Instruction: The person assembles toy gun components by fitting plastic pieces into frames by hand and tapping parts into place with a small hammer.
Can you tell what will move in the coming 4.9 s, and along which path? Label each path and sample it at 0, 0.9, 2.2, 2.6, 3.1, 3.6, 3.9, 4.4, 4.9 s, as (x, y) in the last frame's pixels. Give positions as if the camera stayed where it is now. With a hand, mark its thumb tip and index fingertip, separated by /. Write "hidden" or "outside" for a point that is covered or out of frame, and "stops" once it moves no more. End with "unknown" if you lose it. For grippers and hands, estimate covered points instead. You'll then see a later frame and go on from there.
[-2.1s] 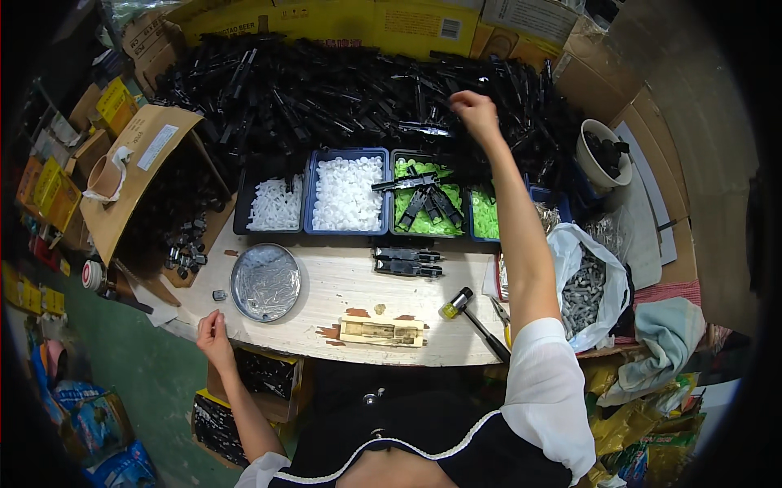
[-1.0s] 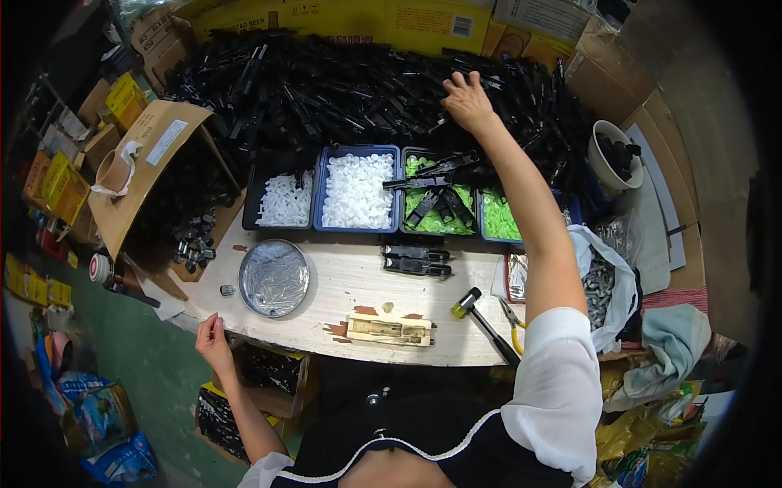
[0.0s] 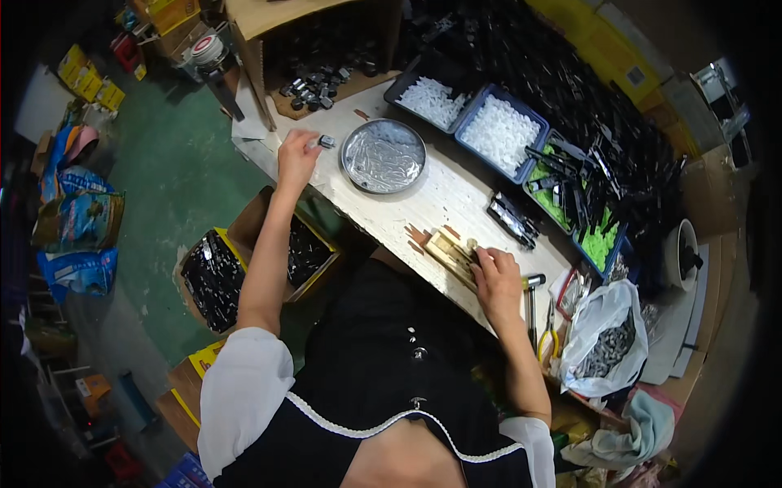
wooden assembly jig: (457, 261) (461, 268) (510, 284) stops
black toy gun frame: hidden (479, 268) (500, 274) (500, 274) (500, 274) (500, 274) (500, 274) hidden hidden
small white plastic piece: hidden hidden hidden (504, 116) (492, 169) (474, 233) (474, 261) (472, 265) (473, 270)
thin metal pin: hidden hidden hidden (585, 272) (584, 277) (537, 267) (508, 267) (484, 264) (479, 270)
left hand: (316, 147)/(316, 136) (451, 234)/(444, 230) (492, 140)/(489, 126) (507, 117)/(502, 113) (497, 158)/(503, 170) (472, 227)/(481, 227) (470, 262)/(478, 255) (467, 266)/(472, 260) (467, 267)/(474, 263)
right hand: (475, 270)/(479, 250) (482, 261)/(487, 250) (571, 294)/(572, 288) (576, 285)/(577, 284) (583, 284)/(581, 282) (544, 263)/(544, 261) (516, 263)/(516, 262) (495, 264)/(493, 261) (489, 268)/(485, 266)

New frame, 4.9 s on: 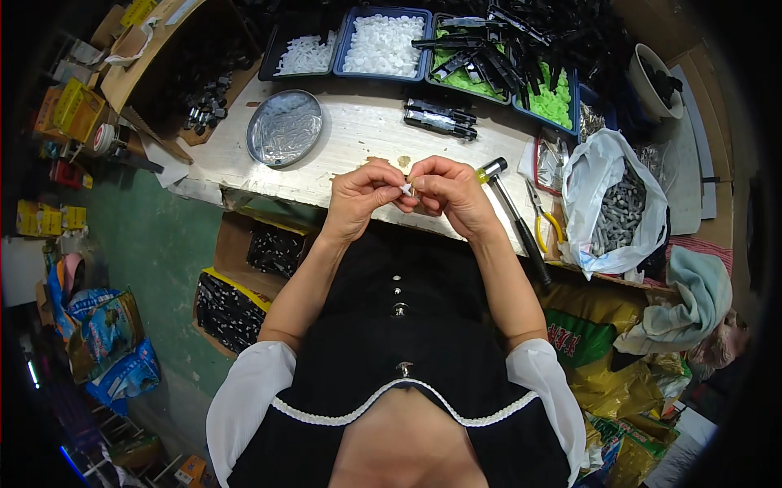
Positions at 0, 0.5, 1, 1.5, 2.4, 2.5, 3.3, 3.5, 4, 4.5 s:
small white plastic piece: (407, 189) (409, 183) (409, 180) (414, 184) (376, 176) (376, 176) (400, 181) stops
small white plastic piece: hidden hidden hidden hidden hidden hidden hidden hidden (375, 37) (390, 139)
left hand: (397, 189)/(401, 181) (402, 187)/(401, 181) (405, 192)/(402, 179) (409, 189)/(411, 180) (369, 173)/(370, 167) (369, 174)/(369, 168) (399, 73)/(396, 64) (398, 66)/(397, 61) (374, 38)/(377, 38) (388, 146)/(389, 132)
right hand: (419, 179)/(414, 179) (421, 189)/(420, 182) (417, 188)/(418, 182) (421, 186)/(422, 179) (419, 184)/(420, 182) (417, 184)/(419, 182) (461, 178)/(462, 173) (469, 180)/(469, 176) (478, 175)/(477, 170) (438, 144)/(438, 138)

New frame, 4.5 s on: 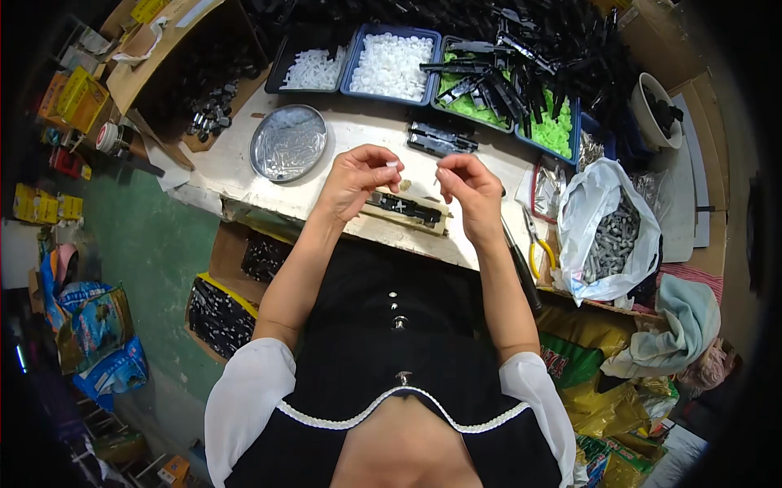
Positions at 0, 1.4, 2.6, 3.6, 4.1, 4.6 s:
small white plastic piece: (393, 165) (391, 184) hidden hidden hidden hidden
thin metal pin: (436, 178) (400, 187) hidden hidden hidden hidden
left hand: (391, 171)/(392, 157) (386, 191)/(388, 178) (386, 200)/(379, 190) (385, 197)/(386, 195) (379, 198)/(383, 190) (378, 205)/(387, 192)
right hand: (440, 173)/(440, 166) (405, 190)/(409, 188) (420, 189)/(418, 186) (499, 190)/(497, 188) (541, 195)/(540, 190) (406, 207)/(408, 203)

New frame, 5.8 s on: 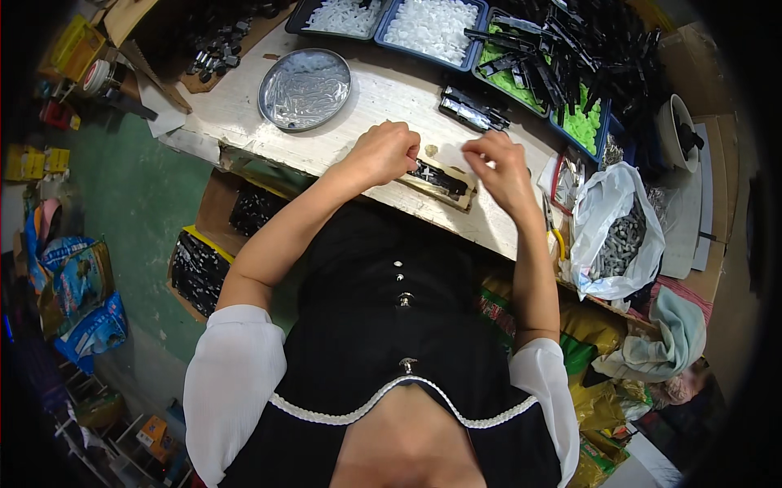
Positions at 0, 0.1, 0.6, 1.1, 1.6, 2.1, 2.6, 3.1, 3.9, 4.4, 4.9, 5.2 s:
black toy gun frame: (433, 177) (434, 179) (429, 176) (429, 176) (429, 176) (429, 176) (429, 176) hidden hidden hidden (411, 169) (413, 170)
small white plastic piece: hidden hidden hidden hidden hidden hidden (499, 171) (499, 179) (474, 174) (456, 170) (436, 168) (425, 167)
left hand: (412, 164)/(410, 157) (413, 164)/(409, 157) (496, 85)/(494, 84) (472, 72)/(473, 75) (466, 66)/(470, 67) (498, 76)/(501, 77) (491, 170)/(495, 166) (494, 189)/(499, 185) (462, 174)/(464, 173) (446, 170)/(452, 166) (406, 179)/(413, 160) (410, 184)/(419, 162)
right hand: (471, 155)/(469, 150) (508, 161)/(507, 157) (580, 181)/(579, 176) (544, 167)/(543, 168) (552, 161)/(553, 158) (560, 169)/(557, 167) (513, 163)/(508, 165) (505, 173)/(502, 174) (460, 181)/(470, 173) (459, 181)/(465, 181) (428, 181)/(431, 177) (427, 180)/(429, 175)

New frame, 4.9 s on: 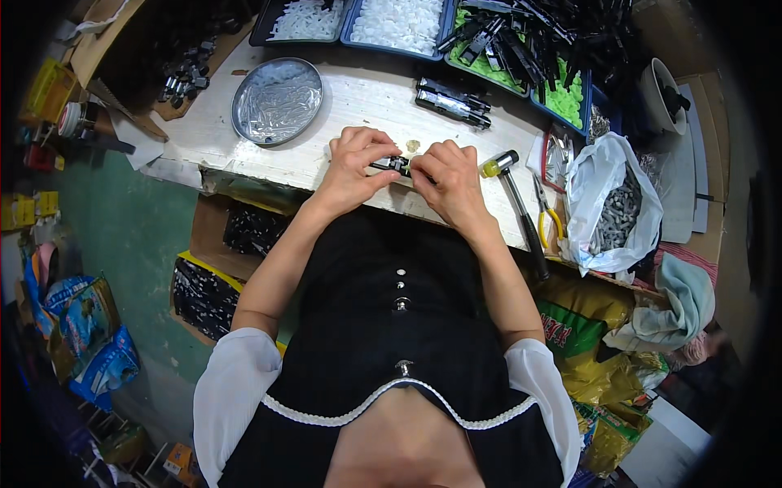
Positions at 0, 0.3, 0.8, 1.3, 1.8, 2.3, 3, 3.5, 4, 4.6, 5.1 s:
black toy gun frame: (397, 165) (398, 165) (402, 165) (406, 172) (417, 166) (436, 173) (409, 166) (419, 171) (422, 172) (441, 176) (441, 176)
small white plastic piece: (422, 161) (411, 161) (395, 162) hidden hidden hidden hidden hidden hidden hidden (432, 183)
left hand: (394, 176)/(398, 155) (398, 180)/(404, 156) (395, 176)/(400, 155) (373, 174)/(373, 153) (379, 164)/(388, 142) (407, 178)/(416, 156) (397, 175)/(396, 169) (400, 175)/(400, 168) (394, 173)/(400, 163) (424, 190)/(430, 183) (422, 189)/(423, 179)
right hand: (416, 174)/(418, 170) (415, 174)/(416, 168) (422, 174)/(423, 167) (511, 180)/(527, 161) unknown

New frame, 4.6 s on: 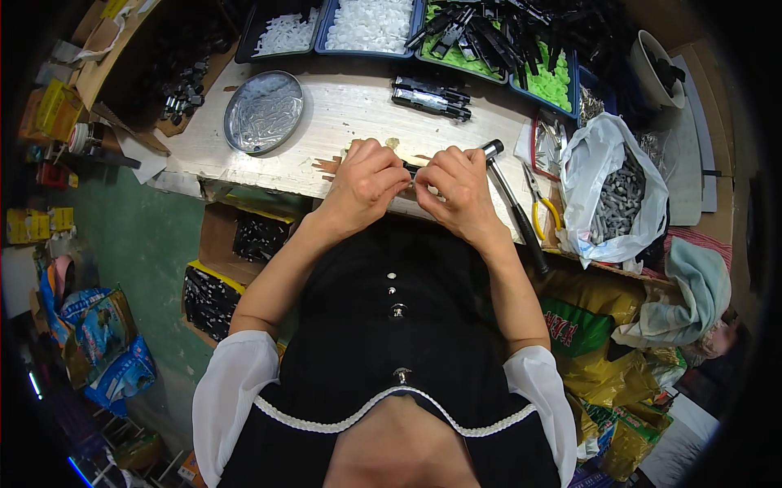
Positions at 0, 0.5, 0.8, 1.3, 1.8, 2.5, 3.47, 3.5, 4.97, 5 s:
black toy gun frame: (411, 168) (411, 168) (411, 168) (411, 168) (389, 166) (386, 164) (405, 171) stops
left hand: (401, 186)/(405, 178) (398, 185)/(397, 175) (403, 185)/(402, 175) (386, 174)/(385, 162) (380, 169)/(381, 163) (380, 170)/(381, 165) (387, 173)/(388, 163) (388, 172)/(389, 165) (254, 85)/(251, 84) (251, 93)/(249, 91)
right hand: (419, 185)/(426, 183) (417, 190)/(419, 181) (414, 183)/(417, 177) (417, 179)/(419, 176) (404, 166)/(406, 163) (402, 170)/(400, 161) (605, 196)/(614, 190) (605, 196)/(614, 189) (619, 178)/(624, 173) (620, 176)/(625, 170)

